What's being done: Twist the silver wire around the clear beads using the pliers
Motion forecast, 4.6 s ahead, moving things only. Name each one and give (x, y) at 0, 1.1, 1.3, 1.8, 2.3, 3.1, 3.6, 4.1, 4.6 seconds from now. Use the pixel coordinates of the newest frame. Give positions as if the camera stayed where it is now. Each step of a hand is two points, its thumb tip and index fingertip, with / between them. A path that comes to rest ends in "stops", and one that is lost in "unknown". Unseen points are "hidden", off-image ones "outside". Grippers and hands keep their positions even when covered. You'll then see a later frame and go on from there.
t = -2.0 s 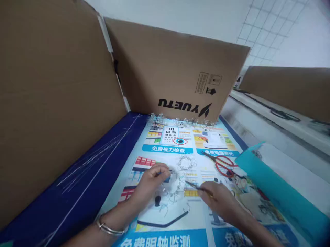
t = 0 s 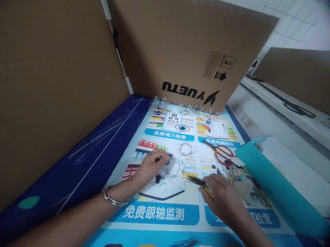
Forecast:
yellow-handled pliers: (201, 183) (179, 196) (178, 196) (189, 189) (191, 172) (191, 176) (190, 179) (189, 174) (188, 173)
left hand: (169, 157)/(168, 163) (166, 156)/(167, 161) (166, 157)/(167, 161) (167, 159)/(169, 163) (166, 161)/(169, 163) (170, 164)/(175, 162) (174, 169)/(175, 172) (171, 161)/(169, 164) (175, 162)/(174, 165)
right hand: (203, 188)/(204, 184) (179, 201)/(180, 196) (179, 201)/(180, 199) (188, 194)/(188, 189) (191, 176)/(192, 172) (192, 179)/(191, 174) (190, 183)/(190, 176) (189, 180)/(188, 173) (187, 176)/(186, 171)

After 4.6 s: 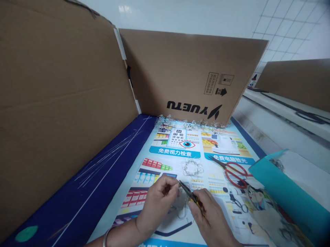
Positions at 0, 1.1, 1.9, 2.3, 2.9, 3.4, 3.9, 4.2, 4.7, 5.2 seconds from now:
yellow-handled pliers: (194, 198) (201, 188) (196, 189) (196, 189) (197, 192) (196, 195) (197, 193) (197, 193) (197, 195) (196, 199)
silver wire ring with clear beads: (178, 202) (179, 196) (177, 197) (177, 197) (178, 205) (176, 209) (177, 208) (179, 212) (178, 212) (175, 212)
left hand: (178, 185)/(177, 188) (171, 189)/(176, 181) (177, 186)/(181, 182) (175, 187)/(180, 186) (176, 190)/(177, 191) (176, 190)/(178, 194) (176, 193)/(179, 194) (174, 202)/(180, 196) (174, 199)/(172, 204) (176, 192)/(175, 198)
right hand: (193, 203)/(191, 197) (201, 191)/(200, 188) (196, 193)/(196, 189) (197, 193)/(197, 189) (197, 196)/(195, 191) (196, 198)/(195, 193) (197, 196)/(196, 191) (197, 197)/(197, 192) (198, 199)/(196, 194) (197, 202)/(195, 196)

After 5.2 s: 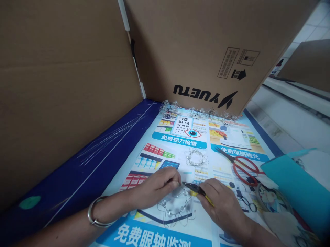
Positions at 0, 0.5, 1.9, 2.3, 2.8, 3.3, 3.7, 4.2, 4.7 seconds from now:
silver wire ring with clear beads: (176, 202) (176, 204) (178, 204) (178, 204) (179, 203) (182, 203) (185, 204) (184, 207) (184, 208)
left hand: (178, 182)/(177, 187) (179, 183)/(177, 189) (179, 180)/(178, 187) (180, 181)/(176, 189) (178, 183)/(177, 185) (178, 185)/(177, 189) (180, 190)/(181, 190) (180, 190)/(182, 193) (176, 193)/(180, 193)
right hand: (201, 195)/(199, 188) (200, 195)/(198, 189) (200, 195)/(199, 191) (200, 194)/(199, 189) (198, 191)/(197, 190) (192, 191)/(200, 196) (194, 189)/(201, 196) (193, 191)/(201, 198) (193, 192)/(202, 199)

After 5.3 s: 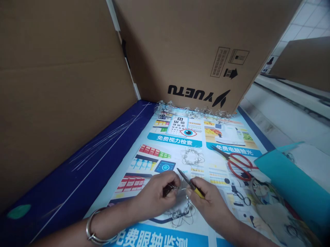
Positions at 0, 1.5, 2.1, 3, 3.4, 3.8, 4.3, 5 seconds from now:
yellow-handled pliers: (192, 186) (196, 195) (194, 194) (194, 194) (194, 193) (194, 194) (193, 195) (191, 201)
silver wire ring with clear beads: (179, 206) (175, 204) (172, 208) (171, 210) (172, 211) (170, 211) (169, 211) (169, 214)
left hand: (171, 192)/(177, 190) (171, 189)/(174, 187) (173, 191)/(175, 189) (169, 190)/(173, 193) (171, 191)/(175, 192) (170, 193)/(173, 191) (172, 196)/(174, 194) (173, 199)/(173, 198)
right hand: (188, 190)/(196, 196) (197, 198)/(193, 195) (197, 198)/(192, 191) (199, 196)/(192, 191) (198, 194)/(192, 190) (200, 195)/(193, 190) (198, 195)/(193, 193) (199, 198)/(193, 194)

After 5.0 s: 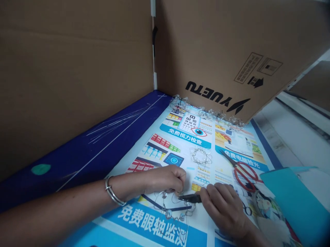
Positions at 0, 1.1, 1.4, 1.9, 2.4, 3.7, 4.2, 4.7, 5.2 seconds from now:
yellow-handled pliers: (197, 198) (196, 203) (196, 202) (196, 201) (195, 201) (200, 189) (200, 188) (203, 187) (197, 195)
silver wire ring with clear beads: (177, 205) (176, 211) (176, 211) (175, 211) (175, 212) (179, 202) (178, 202) (177, 199) (179, 199)
left hand: (182, 192)/(182, 191) (180, 195)/(180, 193) (180, 196)/(180, 193) (179, 197)/(179, 193) (178, 194)/(181, 194) (182, 189)/(183, 187) (183, 189)/(181, 187) (182, 183)/(181, 189) (185, 184)/(182, 188)
right hand: (205, 197)/(200, 192) (202, 203)/(199, 197) (203, 197)/(199, 195) (203, 196)/(199, 195) (204, 196)/(199, 196) (200, 190)/(199, 189) (198, 192)/(199, 190) (207, 191)/(205, 186) (205, 196)/(200, 191)

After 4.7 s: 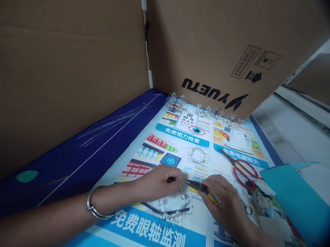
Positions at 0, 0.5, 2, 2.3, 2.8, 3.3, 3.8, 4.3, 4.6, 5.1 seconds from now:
yellow-handled pliers: (201, 187) (195, 196) (196, 196) (202, 191) (200, 192) (199, 190) (198, 190) (198, 190) (198, 190) (205, 188)
silver wire ring with clear beads: (173, 202) (175, 202) (175, 201) (175, 200) (173, 201) (177, 198) (178, 199) (178, 199) (180, 200) (182, 198)
left hand: (179, 184)/(177, 190) (182, 185)/(178, 190) (176, 183)/(177, 188) (176, 181)/(175, 185) (174, 184)/(172, 187) (176, 179)/(177, 184) (179, 178)/(178, 183) (181, 178)/(179, 183) (182, 178)/(180, 183) (181, 179)/(182, 181)
right hand: (205, 191)/(203, 186) (204, 197)/(198, 192) (207, 198)/(200, 194) (210, 195)/(205, 192) (208, 195)/(203, 193) (207, 194)/(201, 189) (207, 194)/(202, 190) (206, 195)/(200, 189) (207, 195)/(202, 190) (207, 195)/(206, 188)

